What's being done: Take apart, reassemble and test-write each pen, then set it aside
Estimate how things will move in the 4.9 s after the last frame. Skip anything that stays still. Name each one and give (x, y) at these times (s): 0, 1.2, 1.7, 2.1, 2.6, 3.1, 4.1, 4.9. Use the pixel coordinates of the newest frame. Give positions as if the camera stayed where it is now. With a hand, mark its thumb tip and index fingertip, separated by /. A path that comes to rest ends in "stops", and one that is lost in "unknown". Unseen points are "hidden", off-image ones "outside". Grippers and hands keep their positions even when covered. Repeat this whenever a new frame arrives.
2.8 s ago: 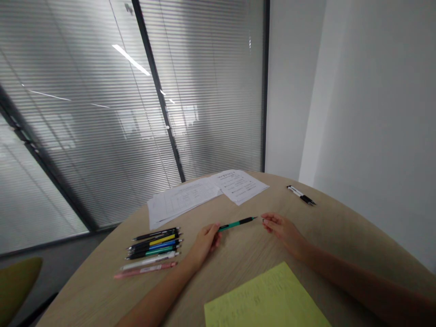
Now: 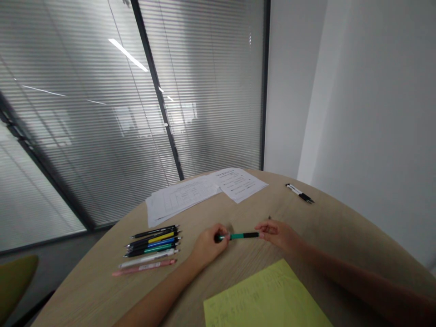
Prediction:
green pen barrel: (236, 236) (224, 240) (226, 243) (221, 237) (221, 233) (224, 238) (223, 236) (227, 231)
black rubber pen grip: (251, 235) (236, 238) (238, 242) (232, 235) (230, 228) (235, 236) (234, 233) (236, 227)
thin ink refill: hidden (251, 236) (248, 238) (242, 225) (231, 221) (238, 225) (244, 229) (248, 221)
left hand: (228, 238)/(227, 239) (227, 242)/(232, 239) (224, 245)/(233, 244) (221, 240)/(227, 238) (219, 235)/(221, 237) (223, 241)/(227, 239) (224, 239)/(229, 229) (225, 237)/(227, 237)
right hand: (259, 237)/(255, 232) (261, 234)/(256, 233) (260, 237)/(258, 240) (270, 222)/(269, 225) (261, 218)/(262, 219) (252, 219)/(244, 214) (257, 229)/(253, 231) (257, 223)/(251, 217)

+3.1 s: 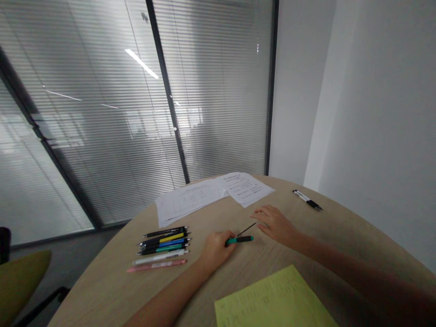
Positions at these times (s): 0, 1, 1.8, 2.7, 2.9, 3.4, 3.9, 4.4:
green pen barrel: (232, 241) (232, 239) (235, 234) (236, 227) (228, 220) (231, 220) (225, 230) (223, 228)
black rubber pen grip: (244, 239) (242, 236) (245, 231) (260, 221) (261, 219) (248, 226) stops
thin ink refill: (246, 229) (251, 232) (256, 226) (259, 228) (259, 228) hidden hidden hidden
left hand: (231, 243)/(235, 242) (232, 242)/(237, 232) (233, 240)/(235, 239) (230, 233)/(231, 233) (224, 227)/(226, 227) (224, 229)/(227, 226) (217, 232)/(222, 232) (220, 222)/(222, 229)
right hand: (260, 223)/(251, 218) (265, 234)/(261, 235) (264, 227)/(258, 221) (264, 223)/(259, 222) (266, 222)/(262, 216) (250, 230)/(250, 232) (252, 224)/(253, 227) (251, 225)/(251, 227)

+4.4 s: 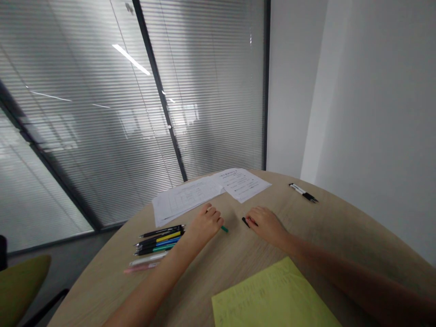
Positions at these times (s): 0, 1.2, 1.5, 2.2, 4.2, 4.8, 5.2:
green pen barrel: (220, 225) (218, 220) (217, 214) (227, 230) (228, 272) (233, 279) (229, 273)
small white plastic pen insert: hidden (225, 230) (225, 230) hidden (254, 258) hidden hidden
left hand: (216, 219)/(219, 226) (217, 213)/(217, 217) (213, 209)/(216, 212) (229, 236)/(229, 241) (212, 286)/(225, 275) (219, 292)/(230, 281) unknown
right hand: (248, 220)/(248, 223) (247, 222)/(247, 224) (247, 221)/(246, 224) (247, 223)/(243, 225) (254, 259)/(258, 263) (255, 268)/(253, 270) (259, 243)/(254, 239)

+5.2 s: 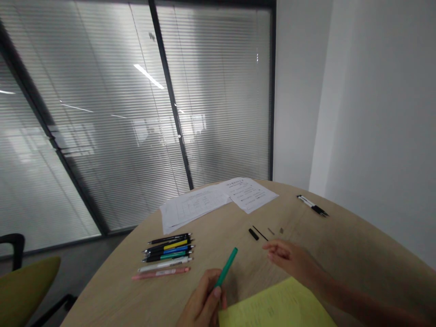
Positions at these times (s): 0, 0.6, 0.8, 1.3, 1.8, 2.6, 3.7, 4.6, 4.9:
green pen barrel: (236, 286) (231, 277) (232, 278) (232, 277) (237, 279) (236, 295) (211, 261) (229, 282) (225, 276)
black rubber pen grip: (253, 234) (253, 234) (253, 234) (259, 268) (261, 272) (252, 289) (223, 253) (244, 278) (240, 269)
thin ink refill: (261, 233) (261, 233) (261, 233) (261, 233) (261, 233) (261, 233) (256, 249) (258, 273) (254, 263)
right hand: (267, 256)/(261, 251) (256, 240)/(252, 239) (258, 239)/(252, 237) (272, 271)/(260, 270) (272, 272)/(260, 273) (266, 282)/(257, 277) (274, 246)/(273, 251) (267, 271)/(267, 276) (274, 253)/(266, 247)

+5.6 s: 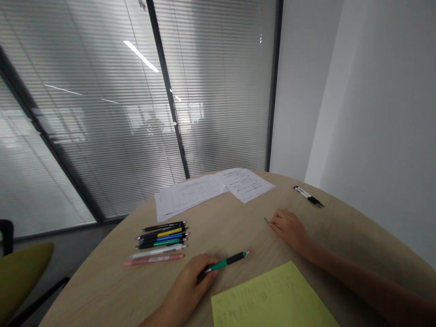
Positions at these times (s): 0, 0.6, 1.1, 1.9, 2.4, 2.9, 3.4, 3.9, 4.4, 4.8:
green pen barrel: (219, 265) (219, 264) (216, 260) (223, 269) (223, 268) (221, 266) (223, 268) (224, 271) stops
black rubber pen grip: (235, 258) (234, 258) (231, 255) (238, 265) (238, 263) (236, 260) (238, 263) (240, 266) stops
pen tip cone: (277, 220) (277, 220) (277, 220) (277, 220) (276, 221) (275, 221) (258, 258) (256, 261) stops
small metal spring: (267, 221) (266, 221) (253, 248) (251, 263) (250, 260) (248, 256) hidden hidden hidden hidden
left hand: (214, 271)/(221, 266) (213, 270)/(221, 264) (208, 265)/(216, 260) (216, 273)/(223, 269) (216, 275)/(224, 268) (215, 273)/(222, 266) (217, 274)/(223, 268) (219, 278)/(226, 272) stops
right hand: (271, 223)/(273, 227) (269, 220)/(271, 225) (261, 248)/(261, 251) (257, 260)/(258, 264) (268, 230)/(262, 225) (274, 225)/(271, 223) (259, 263)/(257, 261) (258, 267)/(254, 264) (260, 263)/(256, 264) (260, 264)/(257, 266)

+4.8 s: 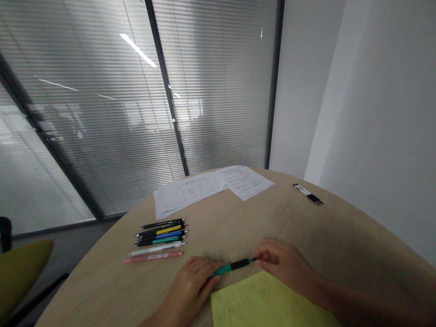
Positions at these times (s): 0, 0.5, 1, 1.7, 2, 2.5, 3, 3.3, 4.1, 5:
green pen barrel: (225, 269) (227, 273) (227, 273) (227, 272) (227, 275) (230, 278) (228, 274) (230, 277) stops
black rubber pen grip: (240, 264) (242, 266) (242, 270) (242, 268) (243, 270) (245, 273) (244, 269) (245, 272) stops
pen tip cone: (255, 259) (254, 263) (255, 266) (256, 264) (257, 266) (259, 270) (258, 265) (259, 267) stops
left hand: (219, 275)/(227, 271) (221, 281)/(229, 274) (222, 281)/(229, 273) (222, 281)/(228, 273) (222, 282)/(228, 274) (222, 287)/(231, 277) (222, 283)/(229, 275) (221, 287)/(230, 275) (224, 290)/(233, 280) (223, 287)/(231, 277)
right hand: (259, 261)/(256, 263) (257, 265)/(254, 266) (257, 264)/(262, 276) (259, 267)/(250, 256) (259, 272)/(257, 272) (258, 262)/(264, 281) (258, 272)/(258, 272) (259, 266)/(267, 285) (256, 263)/(266, 289) (260, 269)/(259, 275)

